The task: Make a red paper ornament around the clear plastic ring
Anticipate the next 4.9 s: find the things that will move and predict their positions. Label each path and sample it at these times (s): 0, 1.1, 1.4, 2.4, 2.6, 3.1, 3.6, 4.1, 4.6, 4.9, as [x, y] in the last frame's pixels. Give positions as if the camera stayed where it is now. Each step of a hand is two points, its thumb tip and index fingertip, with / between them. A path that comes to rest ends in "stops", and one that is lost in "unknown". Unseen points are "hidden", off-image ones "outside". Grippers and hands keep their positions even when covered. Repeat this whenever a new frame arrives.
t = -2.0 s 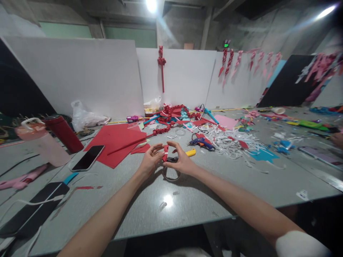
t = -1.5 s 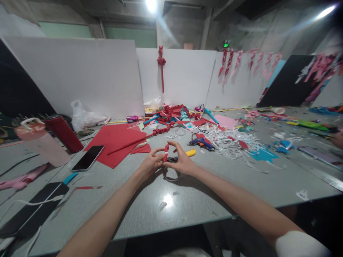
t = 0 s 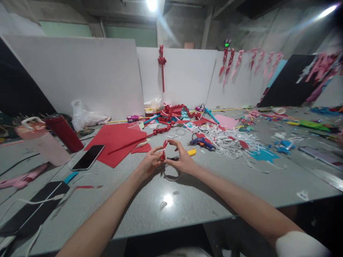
left hand: [165, 155]/[164, 147] [167, 153]/[164, 144] [168, 154]/[167, 145] [166, 153]/[165, 145] [168, 159]/[163, 141] [171, 163]/[163, 141] [168, 160]/[164, 142] [163, 153]/[163, 149] [165, 155]/[165, 152] [165, 156]/[165, 152]
right hand: [165, 161]/[168, 140] [169, 157]/[165, 150] [168, 159]/[164, 152] [168, 158]/[165, 154] [169, 157]/[165, 155] [170, 155]/[167, 152] [171, 155]/[168, 152] [170, 155]/[167, 151] [168, 158]/[165, 153] [167, 160]/[165, 154]

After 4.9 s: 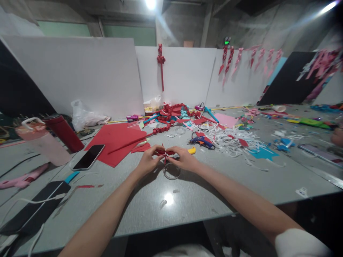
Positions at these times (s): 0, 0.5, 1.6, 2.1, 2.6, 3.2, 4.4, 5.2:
left hand: [165, 156]/[165, 151] [164, 156]/[165, 151] [166, 157]/[167, 150] [167, 158]/[168, 150] [165, 159]/[166, 147] [166, 157]/[165, 155] [164, 158]/[164, 160] [163, 157]/[165, 159]

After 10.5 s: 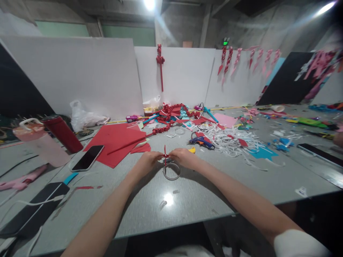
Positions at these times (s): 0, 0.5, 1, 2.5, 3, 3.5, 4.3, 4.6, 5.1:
left hand: [161, 158]/[165, 159] [160, 156]/[164, 155] [163, 149]/[162, 148] [164, 155]/[165, 153] stops

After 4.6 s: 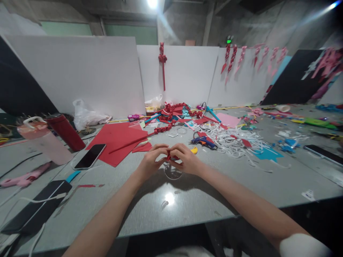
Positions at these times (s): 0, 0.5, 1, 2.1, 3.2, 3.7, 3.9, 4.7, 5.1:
folded red paper ornament with white tie: [168, 153] [168, 153] [167, 154] [167, 155] [165, 157] [165, 157] [166, 158] [168, 159] [170, 161]

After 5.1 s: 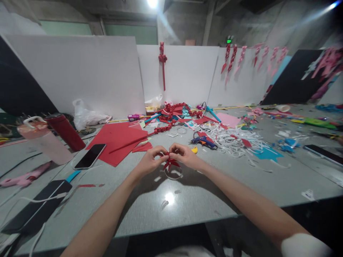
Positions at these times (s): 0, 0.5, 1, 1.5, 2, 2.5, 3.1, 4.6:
folded red paper ornament with white tie: [170, 161] [171, 165] [172, 168] [171, 167] [169, 162] [169, 160] [169, 162] [168, 154]
left hand: [170, 156]/[169, 158] [171, 158]/[169, 161] [170, 162]/[169, 165] [171, 159]/[168, 160] [170, 158]/[166, 159] [170, 156]/[167, 155] [170, 158]/[168, 158] [170, 155]/[167, 153]
right hand: [169, 155]/[170, 155] [168, 159]/[169, 158] [168, 162]/[170, 163] [169, 159]/[171, 161] [169, 157]/[170, 160] [170, 155]/[170, 156] [170, 158]/[169, 158] [171, 155]/[171, 158]

